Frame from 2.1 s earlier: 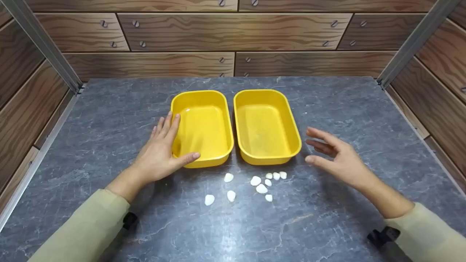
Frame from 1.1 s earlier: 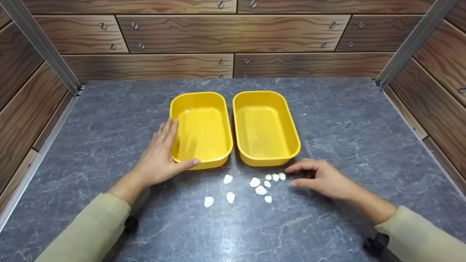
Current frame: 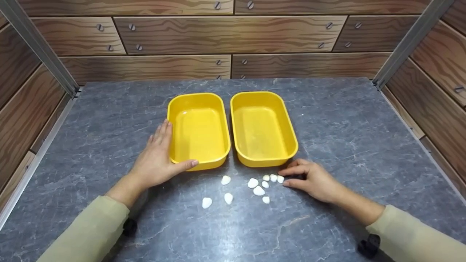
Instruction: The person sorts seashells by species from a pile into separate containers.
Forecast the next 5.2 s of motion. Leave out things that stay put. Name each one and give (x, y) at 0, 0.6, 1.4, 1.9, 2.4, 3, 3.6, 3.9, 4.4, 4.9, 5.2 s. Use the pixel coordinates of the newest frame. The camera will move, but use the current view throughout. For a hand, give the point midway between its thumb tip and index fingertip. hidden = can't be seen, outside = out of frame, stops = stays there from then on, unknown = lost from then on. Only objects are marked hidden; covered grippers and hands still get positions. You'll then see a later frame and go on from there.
small white seashell with a dark spot: (280, 179) (280, 181) (281, 181) (282, 182) (283, 186) (253, 160) (209, 118) (199, 121) (202, 148) stops
right hand: (285, 181) (284, 184) (285, 184) (286, 184) (288, 188) (260, 163) (216, 122) (207, 124) (207, 121) (239, 133) (264, 151)

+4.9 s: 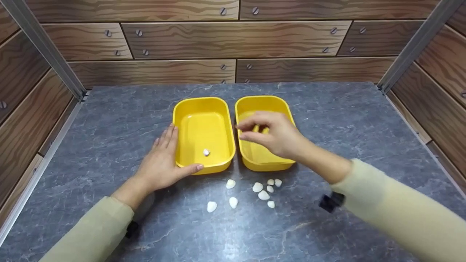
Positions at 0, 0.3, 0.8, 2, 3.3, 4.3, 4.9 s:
small white seashell: (278, 183) (278, 183) (278, 183) (278, 183) (283, 189) (285, 192) (285, 193)
right hand: (245, 138) (270, 155) (288, 181) (284, 188) (288, 193) stops

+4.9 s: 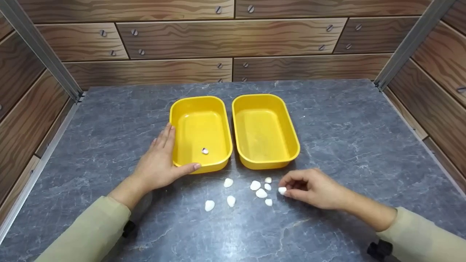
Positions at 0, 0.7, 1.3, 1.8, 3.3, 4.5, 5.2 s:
small white seashell: (282, 191) (256, 161) (210, 131) (198, 122) (210, 136) stops
right hand: (286, 194) (259, 162) (215, 135) (205, 126) (259, 140) (279, 187) (276, 188)

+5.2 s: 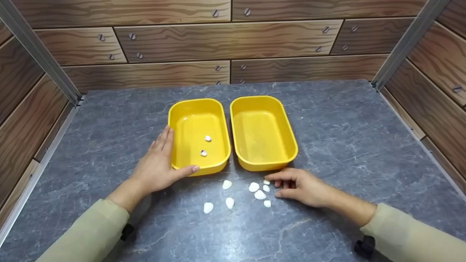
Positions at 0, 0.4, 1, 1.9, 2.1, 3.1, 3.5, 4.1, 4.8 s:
small cream seashell: (267, 182) (267, 182) (272, 189) (274, 191) (274, 189) (273, 190) (273, 191) (277, 190) (262, 185)

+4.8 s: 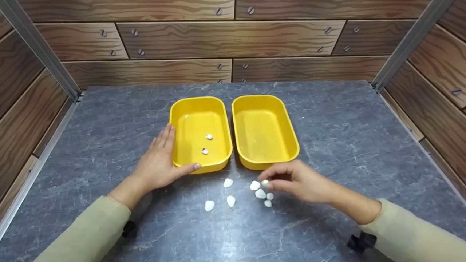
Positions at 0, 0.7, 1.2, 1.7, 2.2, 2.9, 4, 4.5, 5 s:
small cream seashell: (265, 183) (212, 135) (198, 126) (188, 142) stops
right hand: (268, 186) (219, 140) (205, 130) (207, 125) (220, 123) (263, 157) (274, 198) stops

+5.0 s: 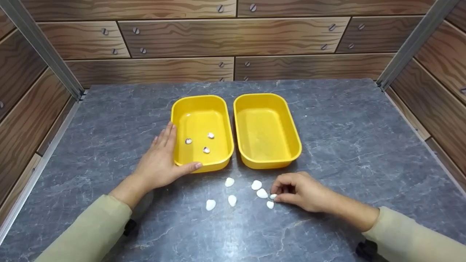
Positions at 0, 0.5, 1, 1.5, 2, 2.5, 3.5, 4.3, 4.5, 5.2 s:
small white seashell: (273, 196) (275, 197) (268, 185) (241, 151) (210, 129) (206, 149) stops
right hand: (279, 199) (279, 198) (273, 188) (247, 156) (216, 133) (210, 130) (251, 167) (277, 204) stops

